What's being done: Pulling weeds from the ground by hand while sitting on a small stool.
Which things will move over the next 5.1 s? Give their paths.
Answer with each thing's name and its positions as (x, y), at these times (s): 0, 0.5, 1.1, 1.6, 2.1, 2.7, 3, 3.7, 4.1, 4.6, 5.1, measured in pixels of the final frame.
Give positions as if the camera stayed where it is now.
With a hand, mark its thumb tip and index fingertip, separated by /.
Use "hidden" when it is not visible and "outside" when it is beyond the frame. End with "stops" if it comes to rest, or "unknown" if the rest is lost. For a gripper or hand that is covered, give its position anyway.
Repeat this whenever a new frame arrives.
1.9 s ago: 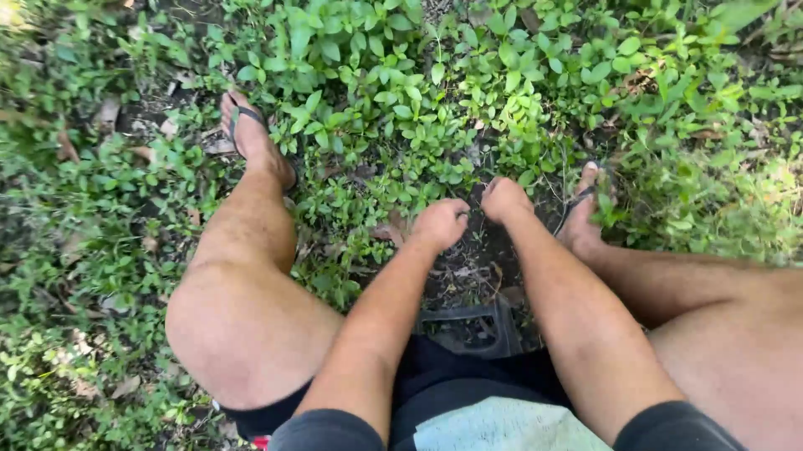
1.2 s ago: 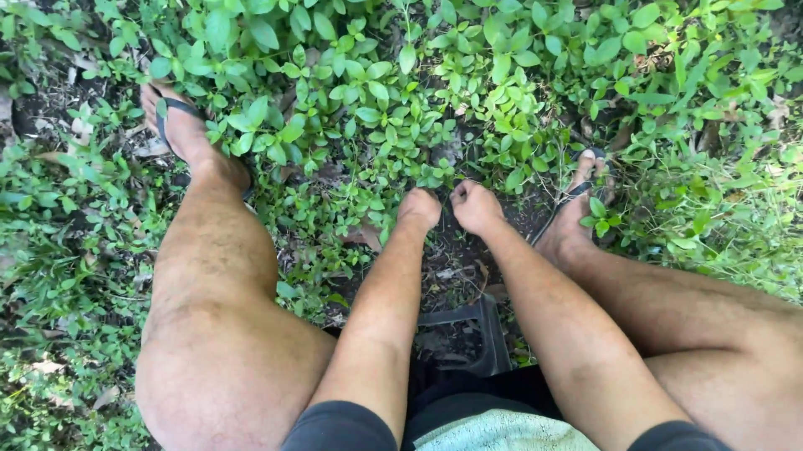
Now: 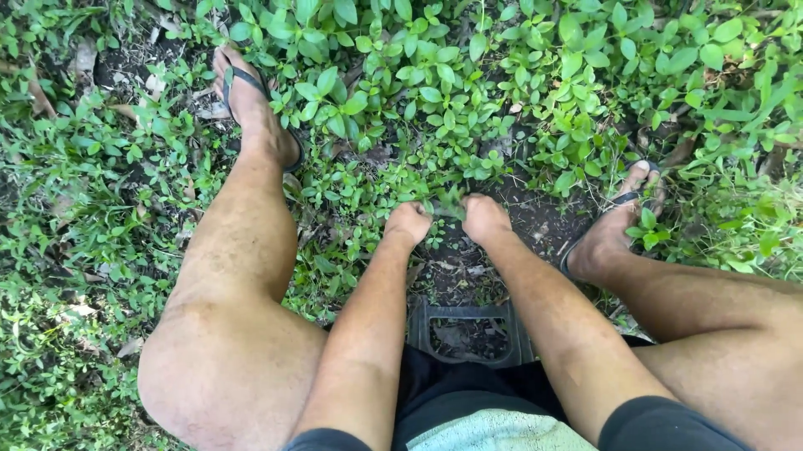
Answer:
left hand: (430, 222)/(431, 224) (436, 203)/(440, 201) (462, 191)/(453, 173) (452, 196)/(448, 197) (457, 213)/(459, 219) (467, 246)/(461, 248) (461, 226)/(449, 234) (452, 175)/(448, 181) (454, 187)/(454, 187) (470, 183)/(475, 185) (470, 185)/(474, 188)
right hand: (469, 222)/(464, 219) (452, 218)/(450, 223) (457, 205)/(468, 204) (479, 184)/(476, 171) (468, 187)/(471, 191) (463, 193)/(480, 197) (474, 191)/(490, 194) (450, 227)/(449, 227) (495, 181)/(493, 173) (554, 146)/(559, 138) (564, 151)/(567, 154)

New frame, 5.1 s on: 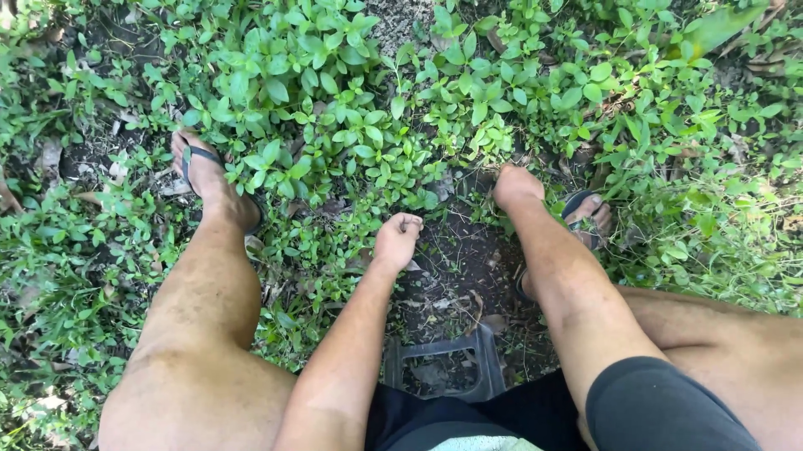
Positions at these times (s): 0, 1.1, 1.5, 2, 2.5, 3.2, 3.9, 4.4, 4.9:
left hand: (417, 227)/(421, 228) (417, 226)/(422, 223) (433, 259)/(433, 254) (383, 247)/(386, 249) (360, 223)/(358, 217) (412, 216)/(414, 219) (411, 224)/(415, 230) (385, 252)/(385, 244) (389, 237)/(397, 235)
right hand: (502, 185)/(507, 186) (443, 204)/(445, 199) (461, 193)/(477, 187) (439, 233)/(437, 236) (458, 180)/(456, 167) (484, 169)/(477, 164) (493, 187)/(490, 186) (400, 281)/(396, 279) (495, 149)/(504, 142)

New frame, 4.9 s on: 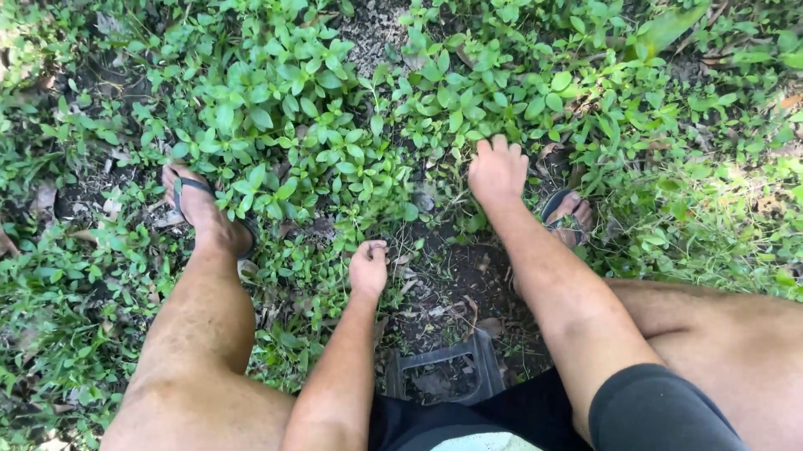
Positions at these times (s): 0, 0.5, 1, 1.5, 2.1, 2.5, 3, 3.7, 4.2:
bunch of leafy weeds with roots: hidden hidden hidden (395, 253) (389, 267) (386, 273) (389, 273) (390, 278) (399, 287)
left hand: (380, 250)/(388, 247) (392, 242)/(396, 245) (391, 243)/(396, 248) (388, 242)/(393, 243) (395, 244)/(379, 254) (389, 264)/(373, 269) (393, 264)/(384, 271) (396, 262)/(385, 270) (407, 290)/(397, 284)
right hand: (474, 157)/(482, 150) (482, 193)/(503, 192) (478, 203)/(481, 208) (404, 281)/(409, 279) (396, 286)/(400, 278) (423, 222)/(429, 207) (465, 209)/(472, 203) (451, 235)/(449, 237) (474, 220)/(496, 205)

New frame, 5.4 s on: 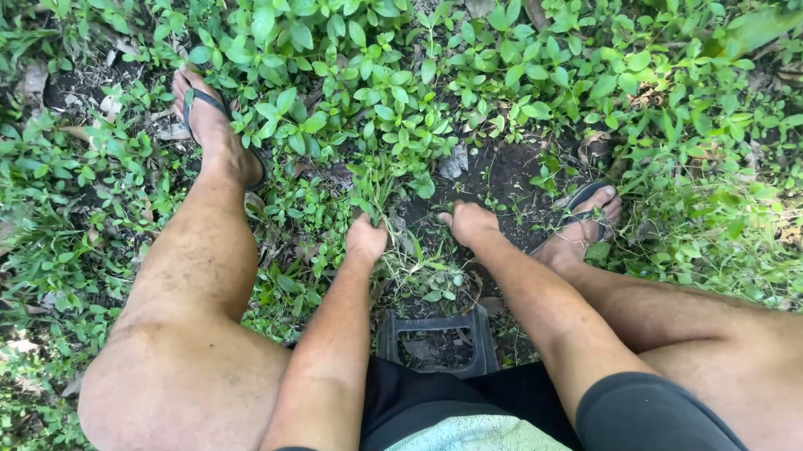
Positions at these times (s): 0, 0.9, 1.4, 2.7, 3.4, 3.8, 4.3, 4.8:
bunch of leafy weeds with roots: (391, 236) (389, 243) (399, 235) (401, 236) (398, 225) (396, 207) (652, 123) hidden
left hand: (390, 226)/(381, 232) (400, 233)/(385, 238) (412, 221)/(403, 228) (410, 223)/(396, 231) (423, 232)/(401, 217) (420, 227)/(399, 196) (315, 211)/(329, 196) (261, 239)/(260, 257)
right hand: (442, 220)/(458, 217) (395, 257)/(396, 251) (478, 191)/(490, 191) (503, 213)/(518, 223) (393, 193)/(394, 189) (405, 173)/(392, 171) (708, 69)/(696, 57) (488, 89)/(493, 81)

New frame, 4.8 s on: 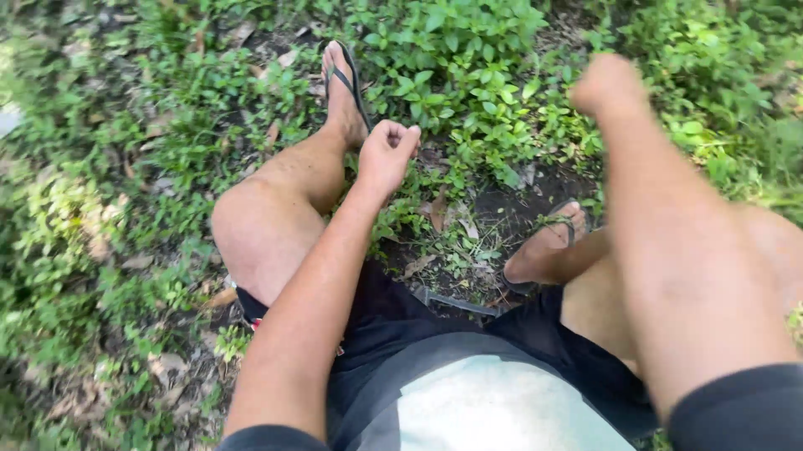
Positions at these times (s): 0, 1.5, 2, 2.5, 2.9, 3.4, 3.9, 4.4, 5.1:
small clump of green weeds: hidden (419, 197) (408, 175) (406, 160) (405, 199) (404, 129) hidden hidden hidden
left hand: (416, 129)/(407, 144) (389, 233)/(385, 227) (398, 246)/(394, 254) (392, 196)/(401, 199) (407, 216)/(410, 216) (398, 170)/(404, 166) (404, 183)/(409, 179) (414, 188)/(421, 185) (408, 185)/(411, 183)
right hand: (585, 94)/(588, 93) (422, 230)/(425, 234) (424, 183)/(425, 193) (418, 165)/(421, 173) (401, 181)/(405, 195) (413, 109)/(411, 119) (483, 95)/(480, 103) (455, 160)/(468, 142) (421, 204)/(422, 209)

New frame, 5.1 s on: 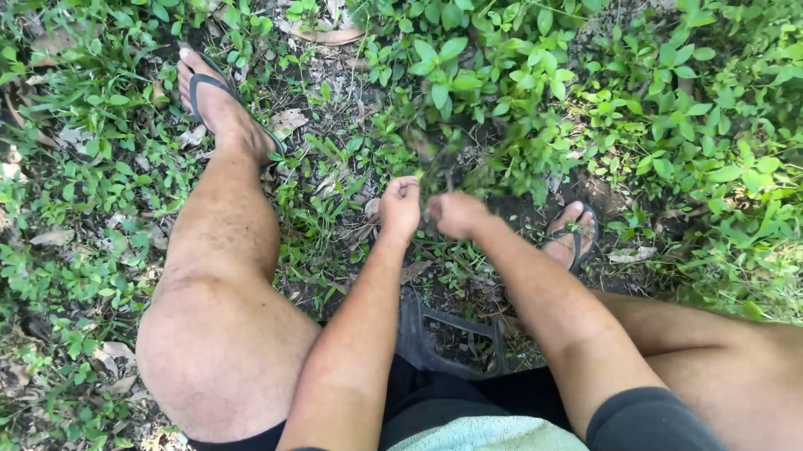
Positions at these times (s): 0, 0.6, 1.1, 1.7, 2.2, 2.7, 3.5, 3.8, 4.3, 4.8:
bunch of thin-stemmed weeds: (437, 182) (385, 201) (393, 199) (392, 195) (400, 198) (399, 193) (397, 196) (388, 195) (380, 193) (391, 190)
left hand: (417, 187)/(419, 183) (392, 215)/(389, 222) (405, 212)/(406, 222) (400, 210)/(401, 220) (412, 212)/(407, 217) (411, 214)/(412, 227) (408, 211)/(408, 224) (384, 199)/(398, 207) (385, 204)/(385, 215) (398, 202)/(397, 215)
right hand: (433, 219)/(431, 221) (432, 191)/(440, 189) (475, 161)/(500, 154) (472, 163)/(487, 165) (427, 239)/(428, 220) (456, 176)/(477, 139) (449, 211)/(452, 218) (389, 235)/(398, 234) (491, 185)/(481, 168) (477, 182)/(483, 184)

